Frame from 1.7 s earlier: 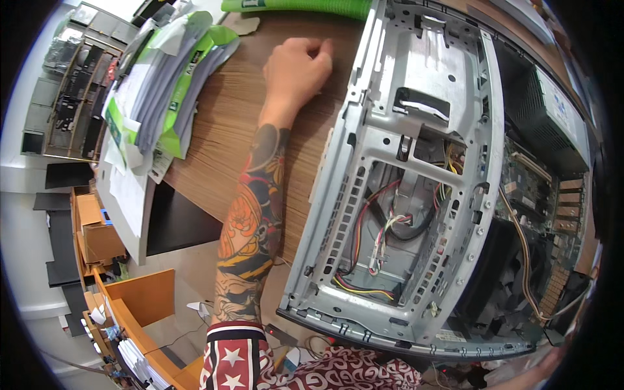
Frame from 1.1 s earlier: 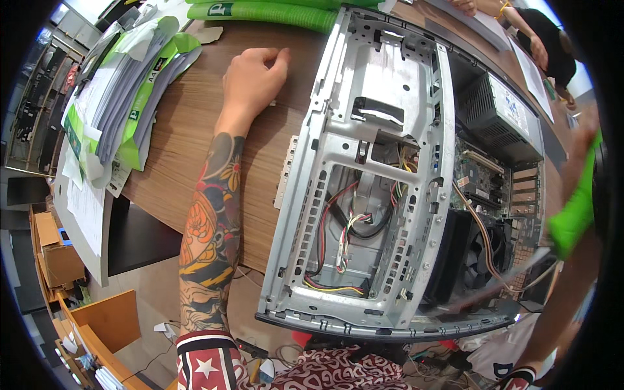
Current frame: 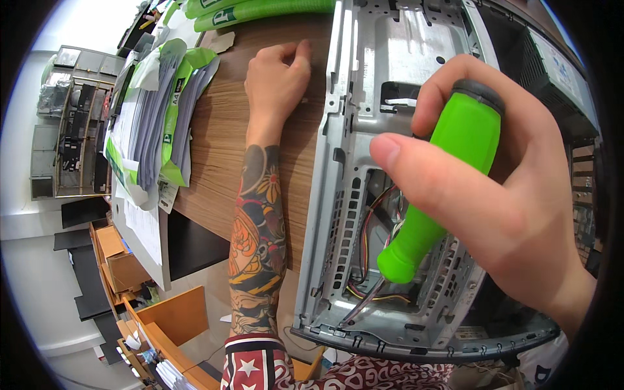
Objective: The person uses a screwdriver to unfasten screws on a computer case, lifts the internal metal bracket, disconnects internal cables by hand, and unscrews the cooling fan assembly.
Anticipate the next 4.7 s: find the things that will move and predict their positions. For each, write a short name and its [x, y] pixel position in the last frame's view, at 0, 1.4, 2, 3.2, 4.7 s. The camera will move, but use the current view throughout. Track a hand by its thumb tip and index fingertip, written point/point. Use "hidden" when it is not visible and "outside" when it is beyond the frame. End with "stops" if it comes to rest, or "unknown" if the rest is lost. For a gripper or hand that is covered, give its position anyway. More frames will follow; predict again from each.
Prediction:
green-handled screwdriver: [421, 229] [395, 222] [380, 215] [373, 202] [560, 97]
right hand: [372, 147]/[422, 148] [356, 175]/[370, 146] [360, 204]/[358, 171] [357, 263]/[383, 240] [543, 133]/[550, 78]

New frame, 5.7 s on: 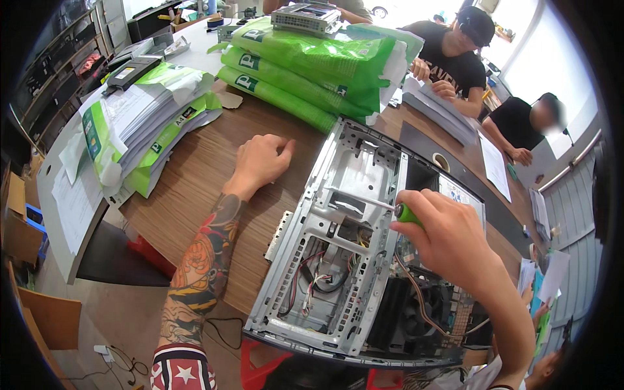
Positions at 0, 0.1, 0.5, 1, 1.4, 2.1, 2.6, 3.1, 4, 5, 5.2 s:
green-handled screwdriver: [403, 212] [395, 219] [392, 216] [384, 224] [388, 219] [383, 211] [388, 203] [352, 331] [363, 319] [342, 349] [327, 334]
right hand: [394, 228]/[409, 212] [387, 231]/[400, 213] [387, 226]/[389, 202] [397, 228]/[382, 197] [406, 227]/[382, 200] [392, 231]/[379, 198] [407, 222]/[386, 202] [377, 341]/[337, 329] [378, 332]/[340, 323] [367, 361]/[326, 338] [361, 357]/[334, 333]

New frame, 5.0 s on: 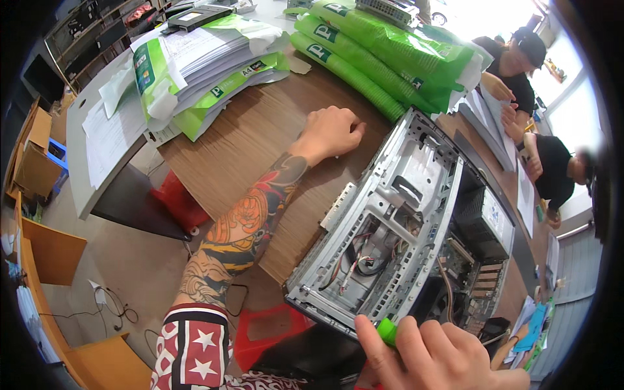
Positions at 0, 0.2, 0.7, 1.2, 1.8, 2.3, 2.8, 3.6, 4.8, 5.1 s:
green-handled screwdriver: [386, 331] [378, 312] [391, 309] [391, 310] [391, 339] [382, 348] [418, 361] [418, 384] outside outside
left hand: [363, 127]/[354, 131] [360, 128]/[351, 131] [357, 127]/[345, 132] [361, 128]/[350, 130] [361, 128]/[348, 132] [360, 126]/[349, 129] [358, 126]/[348, 124] [354, 123]/[345, 123] [347, 105]/[332, 117] [386, 208]/[353, 220]
right hand: [404, 346]/[377, 316] [404, 341]/[386, 312] [399, 334]/[388, 312] [409, 338]/[385, 306] [398, 354]/[384, 327] [381, 372]/[367, 338] [440, 377]/[426, 356] outside/[415, 371] outside/[402, 383] outside/[401, 377]

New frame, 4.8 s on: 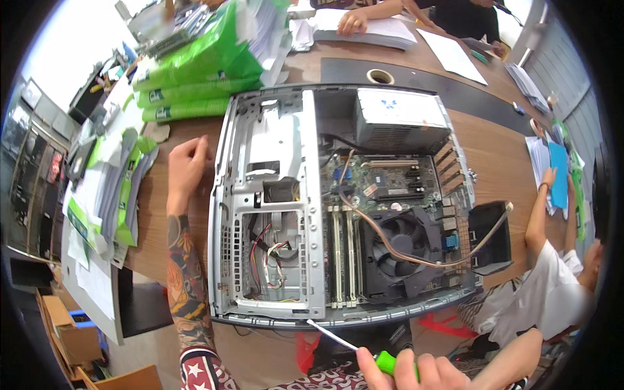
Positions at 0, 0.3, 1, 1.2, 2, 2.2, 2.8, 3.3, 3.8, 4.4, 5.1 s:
green-handled screwdriver: [384, 362] [372, 355] [456, 302] [517, 243] [492, 236] [492, 237] hidden hidden [501, 239] [481, 224] [505, 248]
left hand: [203, 136]/[205, 152] [171, 237]/[187, 248] [304, 255]/[280, 264] [304, 253]/[281, 262] [296, 269]/[276, 286] [298, 272]/[279, 288] [296, 270]/[274, 282] [328, 245]/[287, 242] [307, 256]/[293, 249] [176, 227]/[175, 216] [226, 165]/[234, 168]
right hand: [398, 360]/[375, 348] [390, 352]/[372, 341] [459, 315]/[469, 300] [508, 252]/[524, 234] [500, 241]/[500, 226] [498, 241]/[499, 226] unknown

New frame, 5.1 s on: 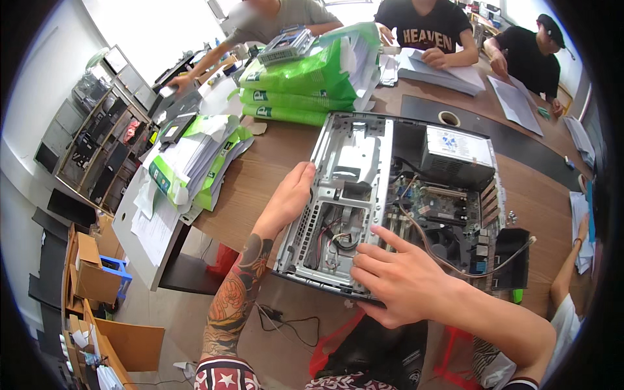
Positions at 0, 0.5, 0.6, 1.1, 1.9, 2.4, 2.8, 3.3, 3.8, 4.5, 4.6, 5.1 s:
silver metal drive cage bracket: [341, 193] [337, 195] [339, 194] [339, 191] [339, 184] [340, 180] [320, 168] [308, 175] [305, 181] [308, 180] [312, 178] [311, 172]
left hand: [311, 165]/[315, 170] [302, 167]/[305, 175] [302, 168]/[302, 178] [296, 168]/[301, 178] [315, 164]/[307, 174] [351, 190]/[329, 195] [308, 160]/[313, 166] [298, 162]/[304, 166] [292, 160]/[299, 164] [304, 165]/[313, 164] stops
right hand: [363, 304]/[362, 275] [357, 305]/[362, 283] [355, 303]/[362, 285] [349, 295]/[353, 282] [330, 287]/[329, 273] [386, 301]/[407, 282] [393, 291]/[411, 285] [399, 286]/[418, 287] [406, 287]/[420, 293] [410, 290]/[422, 299] [411, 292]/[424, 301] [420, 302]/[434, 309]

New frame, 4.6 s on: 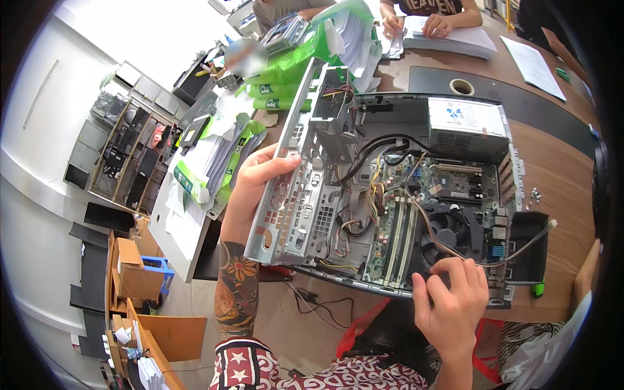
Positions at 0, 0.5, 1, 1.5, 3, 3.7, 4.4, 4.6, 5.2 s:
green-handled screwdriver: [538, 288] [538, 288] [538, 288] [538, 288] [538, 288] [538, 288] [538, 288] [538, 288] [539, 269]
left hand: [294, 158]/[305, 155] [289, 160]/[302, 155] [276, 150]/[287, 160] [263, 161]/[269, 170] [227, 201]/[259, 195] [246, 256]/[254, 235] [245, 250]/[266, 231] [240, 255]/[254, 234] [240, 199]/[246, 200]
right hand: [416, 280]/[430, 290] [427, 290]/[440, 299] [417, 293]/[430, 299] [400, 292]/[421, 300] [420, 274]/[431, 283] [422, 271]/[433, 279] [501, 328]/[510, 320] [551, 284]/[562, 278] [528, 278]/[540, 266]

